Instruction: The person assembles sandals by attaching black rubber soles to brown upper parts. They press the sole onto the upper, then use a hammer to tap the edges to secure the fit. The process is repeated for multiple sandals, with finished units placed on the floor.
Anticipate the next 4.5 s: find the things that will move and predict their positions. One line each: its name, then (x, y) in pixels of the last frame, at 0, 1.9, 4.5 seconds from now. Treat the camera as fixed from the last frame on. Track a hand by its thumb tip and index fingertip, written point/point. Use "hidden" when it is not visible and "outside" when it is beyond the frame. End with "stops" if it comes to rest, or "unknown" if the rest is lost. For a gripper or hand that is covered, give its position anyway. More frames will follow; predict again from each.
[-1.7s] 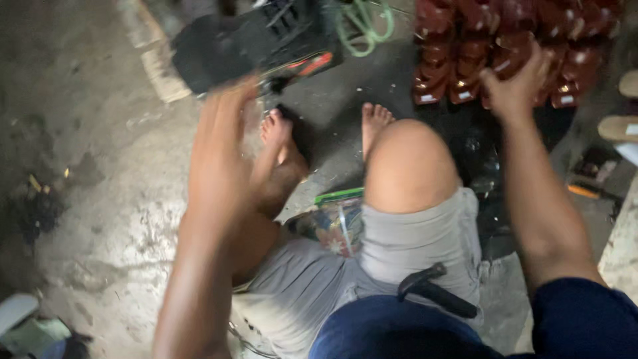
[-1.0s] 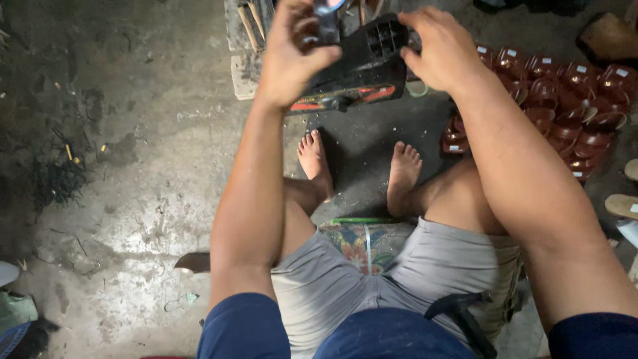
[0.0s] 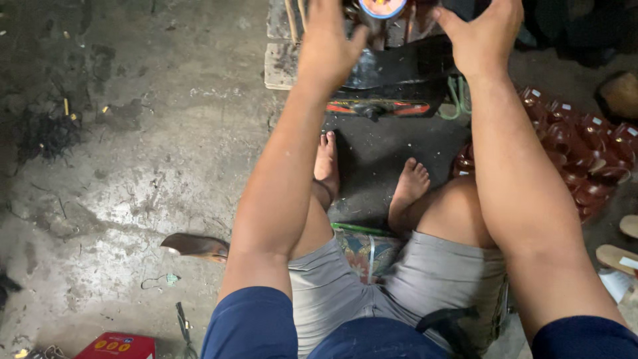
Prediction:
left hand: (364, 28)/outside (411, 205)/(409, 186) (414, 109)/(387, 61)

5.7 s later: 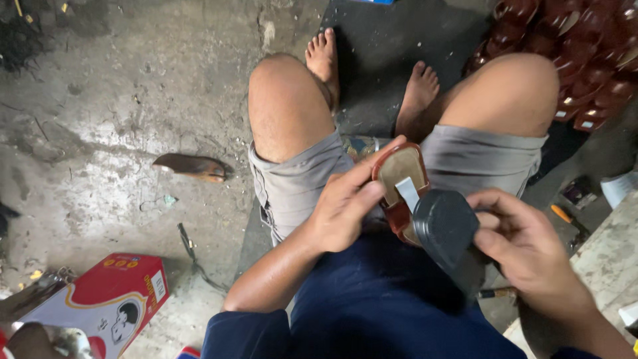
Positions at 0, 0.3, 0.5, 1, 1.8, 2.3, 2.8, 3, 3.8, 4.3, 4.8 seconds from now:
black rubber sole: (454, 239) (425, 228) (419, 219) (412, 214) (408, 222) (454, 171) (439, 194) (436, 194) (432, 189) (421, 208) (438, 235)
brown sandal upper: (404, 189) (394, 182) (395, 183) (393, 181) (409, 181) (445, 144) (427, 155) (423, 155) (433, 141) (430, 175) (427, 206)
left hand: (385, 186)/(395, 142) (369, 200)/(395, 154) (371, 202)/(396, 156) (394, 232)/(396, 166) (413, 217)/(405, 169) (366, 185)/(345, 140) (429, 237)/(410, 198) (428, 235)/(425, 206) (433, 196)/(416, 187) (413, 187)/(420, 164) (420, 237)/(432, 218)
right hand: (478, 238)/(471, 208) (440, 219)/(443, 187) (438, 216)/(442, 183) (431, 220)/(435, 187) (418, 228)/(421, 190) (508, 175)/(522, 155) (466, 164)/(479, 143) (462, 162)/(479, 142) (461, 159)/(477, 146) (459, 181)/(462, 173) (458, 224)/(465, 207)

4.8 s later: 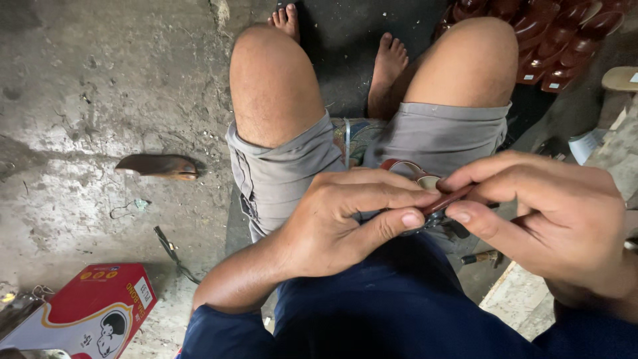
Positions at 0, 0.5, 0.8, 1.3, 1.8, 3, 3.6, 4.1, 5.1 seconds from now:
black rubber sole: (439, 221) (424, 202) (432, 205) (446, 182) (399, 156) (457, 128) (453, 122) (511, 142) (492, 178)
brown sandal upper: (424, 189) (425, 176) (434, 180) (425, 154) (411, 115) (456, 143) (453, 133) (496, 161) (507, 199)
left hand: (419, 225)/(430, 202) (400, 208)/(405, 181) (414, 210)/(419, 179) (425, 186)/(420, 169) (378, 145)/(376, 108) (455, 142)/(467, 124) (446, 133)/(445, 121) (490, 154)/(486, 142) (449, 224)/(441, 179)
right hand: (458, 205)/(464, 186) (471, 185)/(473, 173) (475, 203)/(478, 169) (472, 146)/(474, 128) (434, 147)/(434, 126) (470, 153)/(480, 126) (497, 148)/(495, 117) (589, 170)/(583, 130) (493, 214)/(496, 159)

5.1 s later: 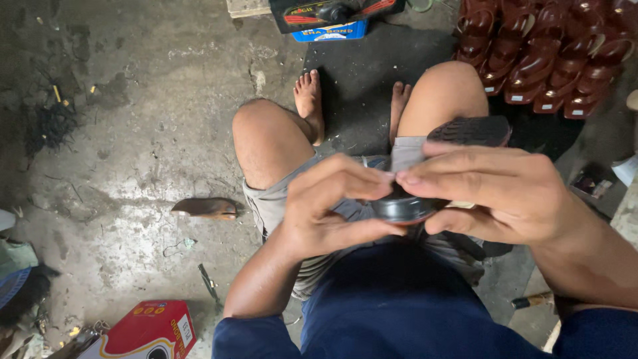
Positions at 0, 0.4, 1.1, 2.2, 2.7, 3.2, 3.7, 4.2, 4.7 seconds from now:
black rubber sole: (424, 189) (400, 170) (405, 154) (400, 159) hidden hidden hidden (404, 188) (408, 187)
brown sandal upper: (439, 207) (392, 188) (414, 189) (396, 187) (405, 120) (385, 169) (384, 181) (390, 184) (395, 186)
black-handled hammer: (459, 242) (459, 242) (459, 242) (459, 242) (459, 242) (459, 242) (459, 242) (459, 242) (480, 249)
left hand: (395, 232)/(379, 193) (399, 206)/(379, 168) (382, 198)/(382, 178) (376, 182)/(390, 150) (401, 189)/(383, 117) (377, 157)/(375, 134) (358, 147)/(371, 128) (400, 211)/(373, 121) (399, 242)/(377, 136)
right hand: (431, 223)/(423, 173) (404, 187)/(404, 164) (396, 201)/(405, 181) (415, 171)/(416, 151) (428, 187)/(413, 149) (417, 187)/(410, 188) (416, 200)/(411, 195) (429, 239)/(418, 201) (443, 253)/(441, 237)

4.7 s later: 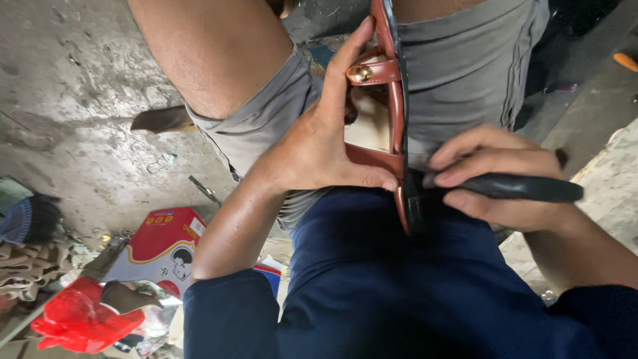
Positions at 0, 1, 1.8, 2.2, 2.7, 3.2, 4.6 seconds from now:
black rubber sole: (404, 115) (394, 133) (392, 177) (404, 181) (411, 185) (406, 153) (424, 167)
brown sandal upper: (384, 115) (371, 134) (365, 179) (373, 187) (376, 189) (368, 159) (395, 170)
black-handled hammer: (503, 186) (484, 181) (514, 332) (548, 341) hidden (574, 327) hidden
left hand: (393, 189)/(348, 35) (387, 189)/(346, 58) (386, 191)/(353, 74) (394, 202)/(368, 89) (398, 208)/(381, 107) (398, 175)/(390, 117) (411, 228)/(404, 65)
right hand: (451, 194)/(449, 173) (421, 195)/(413, 179) (433, 202)/(433, 187) (457, 216)/(436, 194) (464, 226)/(451, 206) (456, 172)/(459, 156) (479, 204)/(476, 180)

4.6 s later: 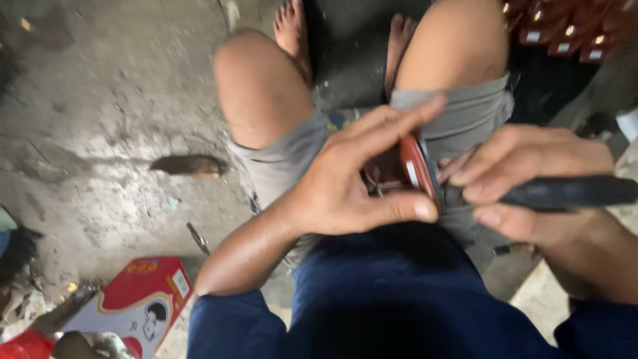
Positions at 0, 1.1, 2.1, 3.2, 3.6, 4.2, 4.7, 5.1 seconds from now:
black rubber sole: (431, 170) (405, 188) (390, 207) (400, 147) (410, 151) (421, 159) (436, 158) (419, 151)
brown sandal upper: (411, 172) (389, 180) (363, 182) (388, 155) (398, 157) (408, 161) (417, 163) (406, 154)
black-handled hammer: (543, 192) (487, 206) (461, 213) (472, 202) (484, 193) (498, 178) (511, 179) (468, 202)
left hand: (420, 216)/(421, 105) (403, 216)/(415, 140) (399, 238)/(411, 167) (400, 200)/(385, 110) (407, 205)/(400, 119) (408, 177)/(392, 89) (418, 186)/(413, 100) (411, 194)/(394, 84)
right hand: (468, 207)/(465, 189) (440, 220)/(435, 204) (421, 235)/(415, 223) (435, 209)/(431, 195) (435, 205)/(433, 192) (444, 190)/(442, 174) (447, 196)/(440, 183) (448, 204)/(437, 159)

